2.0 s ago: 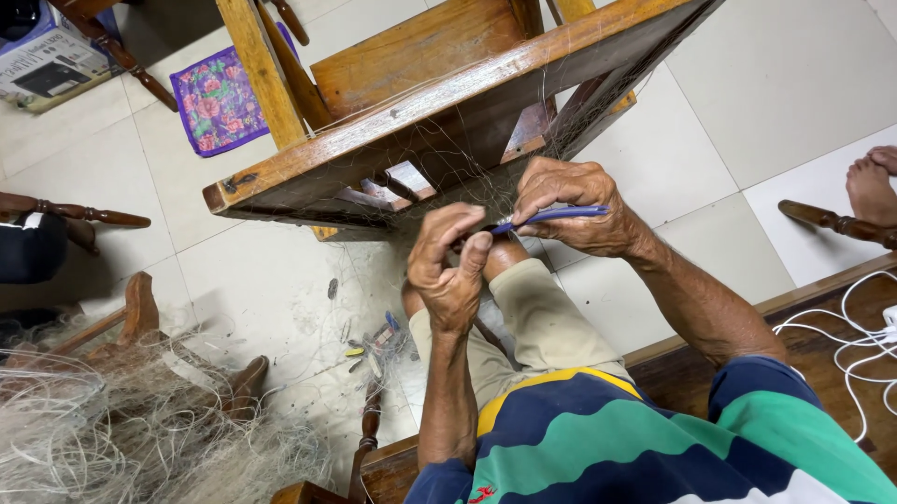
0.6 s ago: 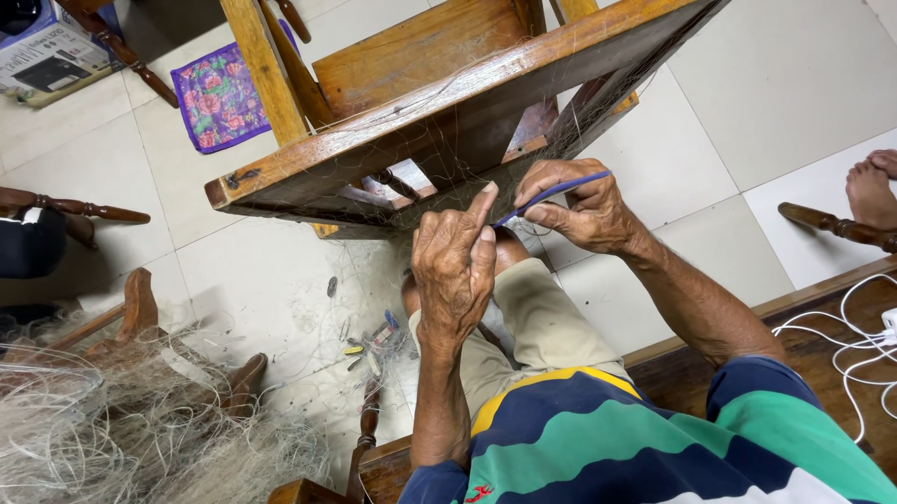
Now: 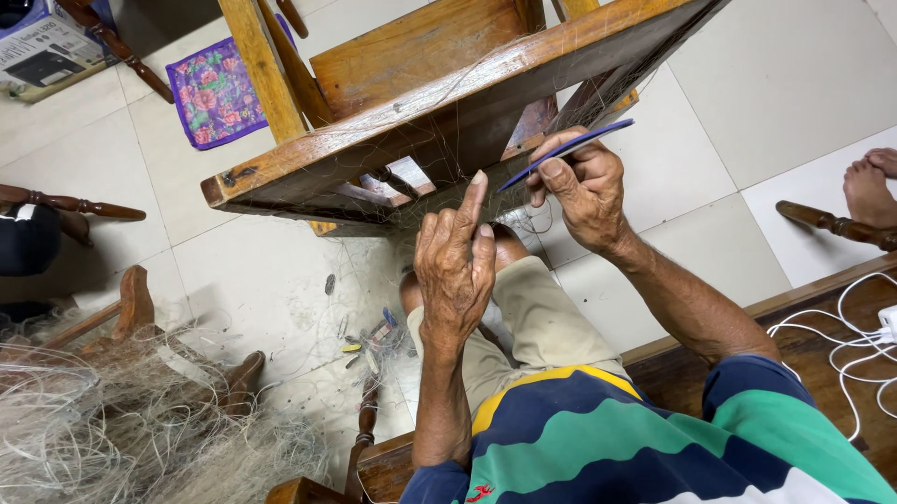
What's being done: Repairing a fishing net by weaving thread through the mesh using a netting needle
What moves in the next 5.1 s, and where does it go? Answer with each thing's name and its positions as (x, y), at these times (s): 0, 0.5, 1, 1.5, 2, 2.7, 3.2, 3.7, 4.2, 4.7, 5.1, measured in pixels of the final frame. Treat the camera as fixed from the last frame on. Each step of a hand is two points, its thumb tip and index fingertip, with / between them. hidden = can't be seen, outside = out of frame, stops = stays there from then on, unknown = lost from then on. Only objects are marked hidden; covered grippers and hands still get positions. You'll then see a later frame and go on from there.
blue netting needle: (563, 147) (526, 160) (510, 180) (485, 211) (470, 273) (492, 292) (499, 301) (503, 306) (506, 307) (509, 309) (508, 314)
clear fishing net with white edge cord: (484, 162) (485, 164) (489, 160) (490, 154) (485, 164) (486, 164) (488, 158) (492, 150) (492, 154) (494, 155) (462, 154)
left hand: (483, 224)/(480, 176) (496, 224)/(477, 176) (501, 221)/(475, 174) (472, 250)/(466, 218) (453, 298)/(455, 290) (475, 311)/(479, 308) (484, 320)/(486, 317) (487, 324)/(489, 322) (490, 322)/(494, 317) (494, 323)/(500, 319) (492, 327)/(499, 323)
right hand: (546, 160)/(535, 160) (514, 165)/(506, 170) (495, 194)/(491, 196) (498, 201)/(498, 201) (506, 194)/(494, 198) (500, 170)/(498, 169) (504, 157)/(502, 159) (508, 146)/(509, 135) (552, 162)/(560, 125) (573, 149)/(574, 129) (470, 177)/(474, 125)

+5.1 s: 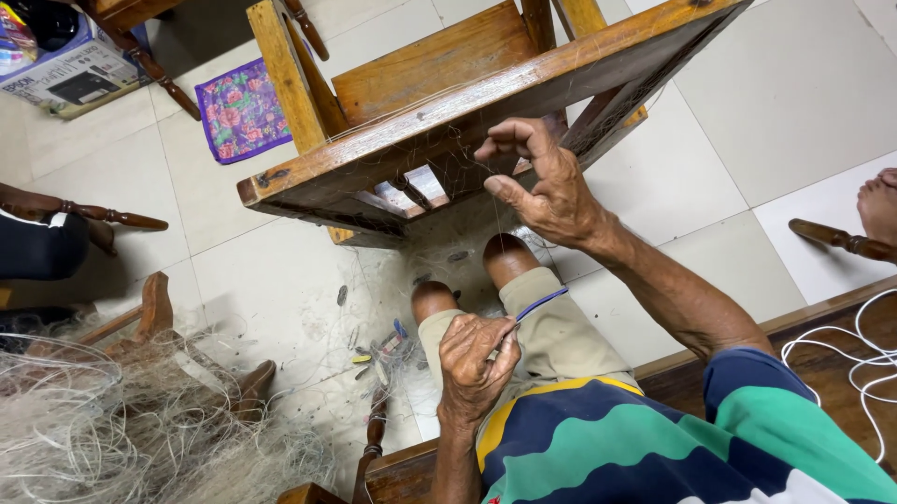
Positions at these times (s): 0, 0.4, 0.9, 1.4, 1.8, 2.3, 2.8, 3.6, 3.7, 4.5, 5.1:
blue netting needle: (523, 315) (518, 327) (539, 337) (566, 339) (582, 355) (588, 358) (600, 352) (625, 357) (632, 355) (652, 369) (653, 366)
clear fishing net with white edge cord: (481, 160) (486, 161) (491, 159) (485, 157) (485, 167) (504, 168) (504, 175) (510, 172) (514, 170) (504, 163) (506, 163)
left hand: (507, 328)/(514, 323) (501, 342)/(505, 340) (526, 349)/(527, 348) (549, 350)/(552, 347) (562, 361)/(569, 365) (564, 361)/(576, 367) (581, 355)/(590, 360) (612, 359)/(615, 365) (611, 356)/(619, 363) (629, 367)/(637, 377) (632, 364)/(640, 373)
right hand: (488, 181)/(493, 132) (506, 165)/(499, 135) (507, 167)/(500, 148) (498, 161)/(493, 156) (494, 175)/(494, 177) (529, 177)/(520, 164) (520, 189)/(517, 191) (530, 175)/(524, 181) (534, 169)/(531, 172) (523, 162)/(513, 167) (530, 160)/(512, 168)

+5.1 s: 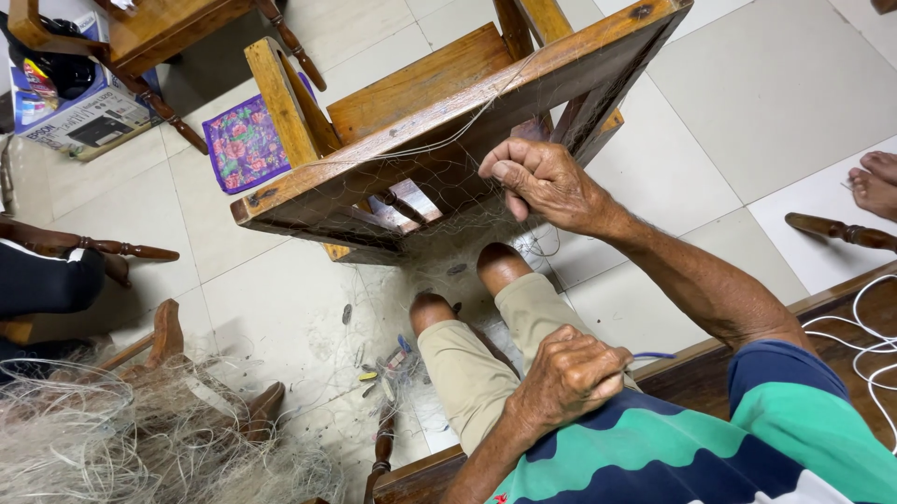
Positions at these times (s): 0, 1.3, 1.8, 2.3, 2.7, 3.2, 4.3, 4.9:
blue netting needle: (632, 357) (626, 396) (470, 370) (406, 349) (471, 365) (504, 426) (567, 362) (591, 319)
clear fishing net with white edge cord: (475, 171) (478, 179) (477, 180) (477, 185) (482, 181) (491, 189) (468, 197) (479, 186)
left hand: (612, 356)/(620, 364) (608, 400)/(605, 392) (448, 371)/(437, 361) (381, 363)/(379, 354) (460, 374)/(429, 346) (512, 424)/(498, 376) (587, 359)/(592, 363) (606, 317)/(609, 329)
right hand: (495, 167)/(482, 176) (484, 178)/(495, 191) (483, 179)/(495, 192) (484, 181)/(490, 192) (487, 181)/(500, 190) (497, 196)/(513, 209) (478, 202)/(489, 213) (490, 202)/(489, 202)

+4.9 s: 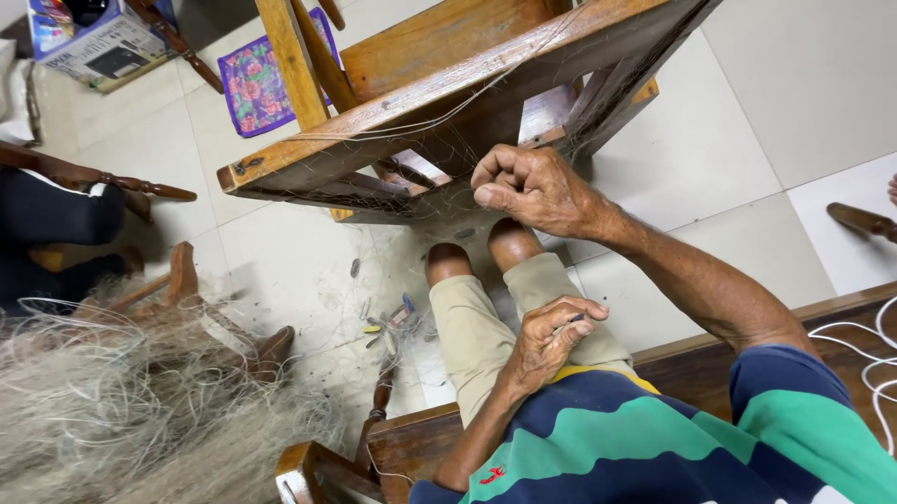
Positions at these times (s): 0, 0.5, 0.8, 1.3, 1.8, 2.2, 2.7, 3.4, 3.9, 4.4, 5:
blue netting needle: (575, 319) (589, 360) (606, 396) (625, 409) (627, 397) (619, 391) (578, 378) (553, 426) (522, 407) (540, 416) (460, 469)
clear fishing net with white edge cord: (468, 171) (487, 168) (490, 171) (494, 168) (475, 161) (462, 153) (461, 153) (466, 160) (471, 161) (474, 167) (478, 171)
left hand: (590, 319)/(592, 331) (604, 363)/(601, 373) (618, 406)/(628, 403) (634, 420)/(637, 414) (634, 406)/(623, 402) (622, 399)/(613, 398) (587, 389)/(577, 385) (571, 426)/(568, 413) (534, 406)/(541, 395) (555, 418)/(560, 405) (475, 476)/(486, 443)
right hand: (478, 190)/(478, 188) (525, 168)/(493, 171) (524, 175)/(495, 172) (514, 168)/(502, 166) (491, 146)/(478, 166) (480, 133)/(467, 159) (471, 148)/(470, 161) (473, 161)/(473, 171) (494, 157)/(472, 166) (493, 169)/(476, 175) (498, 172)/(482, 182)

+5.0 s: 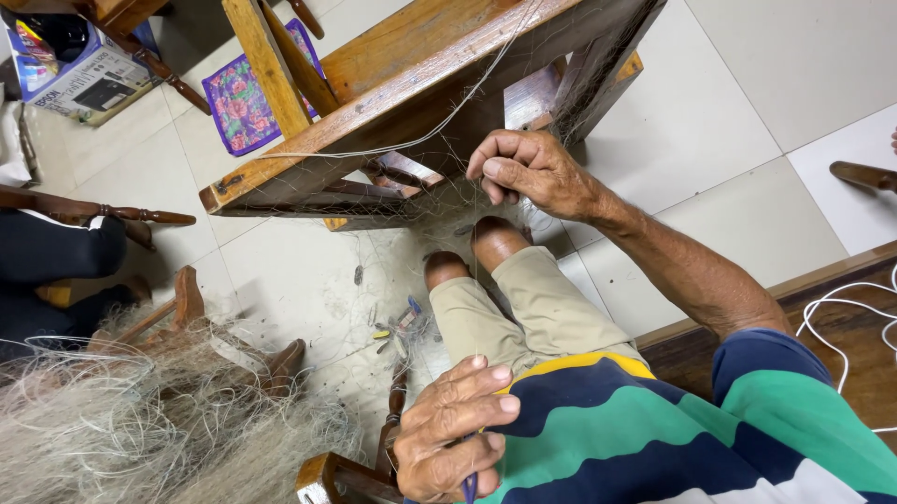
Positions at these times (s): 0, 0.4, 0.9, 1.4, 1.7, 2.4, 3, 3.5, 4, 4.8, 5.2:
blue netting needle: (469, 476) (493, 474) (583, 446) (627, 384) (500, 314) (453, 211) (443, 224) (414, 223) (421, 214) (482, 321) (605, 379)
clear fishing net with white edge cord: (464, 167) (463, 171) (456, 175) (459, 174) (466, 172) (463, 165) (446, 163) (447, 162) (450, 161) (457, 154) (454, 151)
left hand: (485, 482)/(495, 446) (514, 485)/(524, 447) (587, 452)/(599, 425) (642, 390)/(640, 372) (515, 312)/(524, 306) (462, 211)/(448, 221) (453, 220)/(445, 236) (423, 218)/(431, 228) (432, 214)/(441, 219) (492, 316)/(494, 312) (597, 354)/(595, 365)
right hand: (484, 165)/(470, 178) (476, 179)/(468, 181) (468, 197)/(467, 189) (475, 177)/(469, 187) (479, 167)/(476, 184) (477, 160)/(473, 173) (462, 157)/(454, 165) (462, 157)/(453, 167) (464, 152)/(456, 165) (470, 142)/(463, 156) (470, 143)/(463, 156)

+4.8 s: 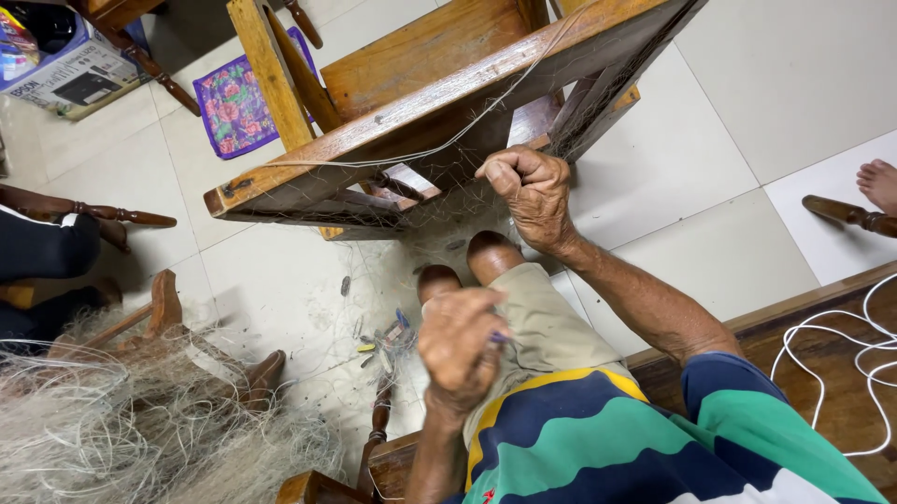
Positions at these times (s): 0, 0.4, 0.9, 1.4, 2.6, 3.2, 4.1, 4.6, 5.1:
blue netting needle: (496, 337) (629, 400) (704, 448) (711, 446) (174, 208) (323, 240) (422, 262) (355, 140) (487, 159)
clear fishing net with white edge cord: (474, 169) (472, 167) (469, 167) (466, 165) (471, 169) (485, 165) (496, 160) (502, 164) (502, 150)
left hand: (508, 333)/(507, 328) (622, 374)/(618, 385) (690, 410)/(675, 420) (703, 417)/(685, 427) (184, 215)/(197, 184) (454, 147)/(461, 144) (365, 259)/(401, 261) (457, 143)/(461, 153) (476, 144)/(468, 145)
right hand: (488, 158)/(479, 172) (490, 159)/(481, 172) (487, 163)/(478, 172) (484, 160)/(474, 171) (481, 162)/(477, 176) (489, 165)/(499, 181) (502, 151)/(502, 170) (510, 170)/(513, 187) (512, 169)/(510, 174)

